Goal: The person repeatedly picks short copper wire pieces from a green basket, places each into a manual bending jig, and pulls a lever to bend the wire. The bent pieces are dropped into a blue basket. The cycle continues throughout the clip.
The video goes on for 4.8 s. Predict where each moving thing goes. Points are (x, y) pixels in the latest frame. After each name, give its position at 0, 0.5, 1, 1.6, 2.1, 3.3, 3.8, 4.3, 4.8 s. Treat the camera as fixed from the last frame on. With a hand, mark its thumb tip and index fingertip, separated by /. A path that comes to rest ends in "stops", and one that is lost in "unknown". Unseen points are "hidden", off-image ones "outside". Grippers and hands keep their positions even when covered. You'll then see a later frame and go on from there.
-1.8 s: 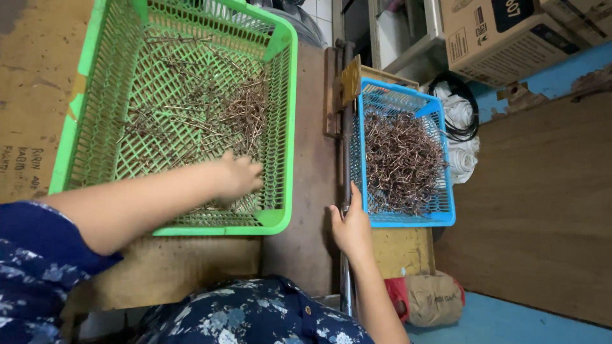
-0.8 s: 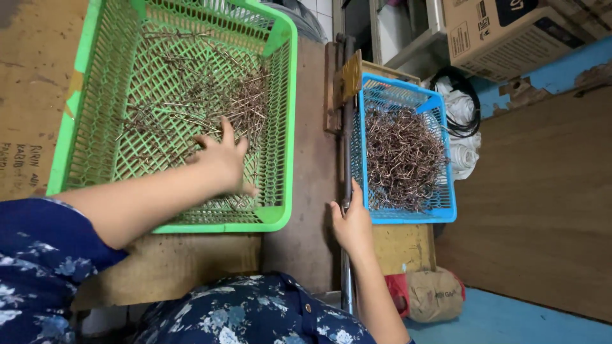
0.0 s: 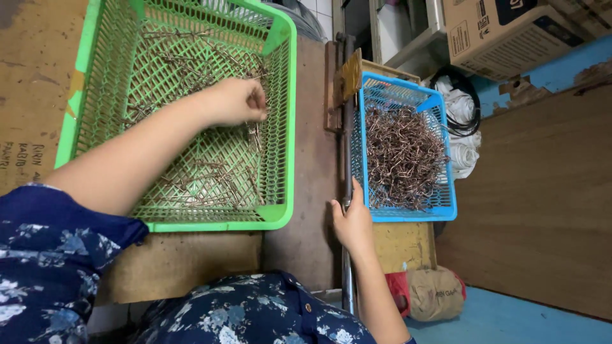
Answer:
long steel lever of the bending jig: (346, 172) (347, 171) (348, 170) (348, 169) (349, 169) (380, 162) (378, 160) (375, 158) (358, 164)
small bunch of copper wire pieces: hidden hidden hidden hidden (248, 86) (324, 100) (320, 96) (329, 102) (329, 100)
left hand: (261, 118)/(261, 111) (254, 97)/(264, 89) (257, 124)/(253, 114) (260, 93)/(262, 93) (250, 75)/(252, 75) (307, 90)/(303, 94) (306, 87)/(304, 88) (328, 91)/(323, 93) (330, 88)/(322, 92)
right hand: (334, 204)/(352, 180) (334, 203)/(352, 180) (334, 203)/(352, 180) (335, 202)/(353, 179) (335, 202)/(354, 179) (365, 194)/(384, 156) (366, 195)/(385, 159) (364, 200)/(383, 163) (348, 201)/(365, 169)

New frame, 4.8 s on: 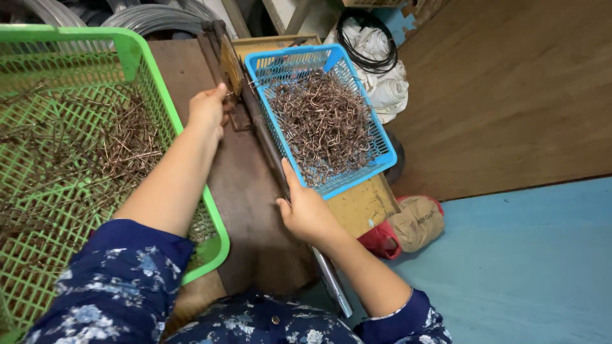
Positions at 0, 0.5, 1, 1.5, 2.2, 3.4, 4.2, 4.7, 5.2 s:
left hand: (225, 83)/(221, 90) (223, 95)/(224, 88) (221, 106)/(191, 83) (220, 97)/(222, 93) (218, 97)/(221, 92) (312, 160)/(311, 131) (307, 159)/(317, 133) (309, 159)/(317, 131) (224, 104)/(214, 74)
right hand: (280, 202)/(285, 161) (278, 205)/(282, 162) (279, 204)/(283, 161) (278, 203)/(282, 161) (277, 202)/(281, 160) (278, 202)/(287, 173) (282, 200)/(289, 182) (282, 201)/(290, 183) (276, 201)/(280, 163)

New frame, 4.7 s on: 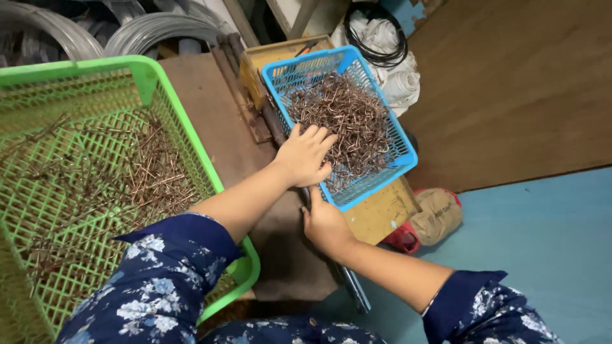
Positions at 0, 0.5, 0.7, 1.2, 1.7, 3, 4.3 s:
long steel lever of the bending jig: (295, 164) (294, 167) (294, 169) (295, 170) (321, 161) (294, 175) (304, 176)
small bunch of copper wire pieces: (256, 105) (247, 106) (244, 106) (245, 106) (249, 127) hidden hidden
left hand: (328, 167)/(335, 138) (241, 117)/(229, 88) (238, 109)/(238, 107) (235, 107)/(237, 106) (245, 132)/(243, 129) (221, 225)/(188, 163) (167, 195)/(164, 181)
right hand: (304, 210)/(310, 191) (299, 213)/(301, 174) (302, 216)/(301, 174) (304, 217)/(302, 174) (322, 199)/(321, 138) (300, 216)/(306, 178) (303, 204)/(308, 173)

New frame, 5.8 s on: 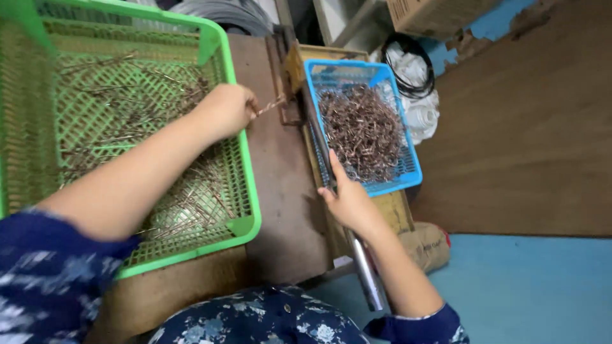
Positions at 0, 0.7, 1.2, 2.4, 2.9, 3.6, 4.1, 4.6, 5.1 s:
long steel lever of the bending jig: (324, 156) (333, 145) (333, 145) (320, 155) (322, 161) (322, 155) (319, 158) (320, 162) (318, 163)
small bunch of copper wire pieces: (269, 107) (270, 91) (281, 90) (288, 92) hidden hidden hidden hidden (290, 94)
left hand: (256, 116)/(256, 112) (250, 85)/(252, 89) (257, 84)/(260, 87) (278, 89)/(286, 88) (365, 166)/(366, 135) (361, 164)/(366, 137) (354, 163)/(362, 141) (337, 118)/(329, 105) (276, 90)/(281, 91)
right hand: (320, 194)/(331, 152) (331, 189)/(339, 142) (330, 189)/(337, 144) (319, 196)/(330, 158) (317, 194)/(331, 175) (319, 195)/(331, 172) (316, 193)/(327, 188) (316, 194)/(326, 173) (313, 199)/(322, 161)

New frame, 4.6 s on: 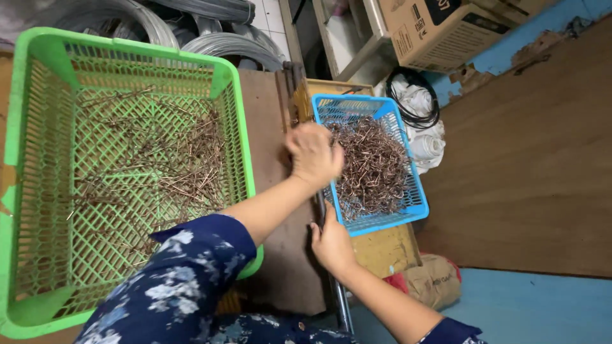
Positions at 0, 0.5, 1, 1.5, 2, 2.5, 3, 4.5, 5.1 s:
long steel lever of the bending jig: (318, 193) (316, 195) (350, 176) (316, 187) (314, 187) (316, 190) (320, 183) (320, 190) (319, 192)
small bunch of copper wire pieces: hidden (291, 125) (289, 152) hidden hidden hidden hidden hidden hidden
left hand: (336, 150)/(329, 137) (278, 121)/(283, 122) (283, 149)/(283, 148) (255, 154)/(251, 136) (283, 139)/(280, 90) (244, 179)/(222, 127) (222, 183)/(207, 138) (194, 134)/(209, 133) (213, 169)/(215, 158)
right hand: (313, 226)/(325, 205) (310, 231)/(320, 193) (348, 209)/(353, 163) (313, 229)/(326, 198) (310, 228)/(325, 197) (315, 223)/(328, 194) (319, 220)/(331, 190) (316, 223)/(329, 194) (316, 223)/(328, 195)

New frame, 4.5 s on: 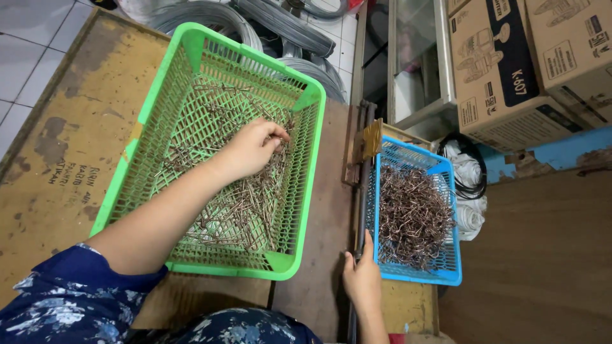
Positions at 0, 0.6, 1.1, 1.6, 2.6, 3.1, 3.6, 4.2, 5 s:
long steel lever of the bending jig: (361, 225) (361, 226) (360, 227) (360, 228) (359, 226) (360, 226) (385, 224) (390, 219) (390, 218)
small bunch of copper wire pieces: hidden hidden hidden (274, 142) (280, 151) (291, 156) (317, 153) (340, 150) (341, 151)
left hand: (276, 139)/(288, 142) (276, 174)/(280, 165) (288, 150)/(292, 152) (278, 142)/(274, 136) (283, 154)/(288, 154) (281, 170)/(284, 160) (323, 143)/(322, 147) (327, 152)/(329, 145) (332, 153)/(334, 145)
right hand: (349, 255)/(369, 232) (349, 256)/(367, 232) (348, 257)/(368, 233) (349, 257)/(369, 233) (348, 257)/(367, 233) (346, 257)/(368, 228) (370, 257)/(389, 222) (375, 258)/(394, 222) (374, 258)/(394, 222)

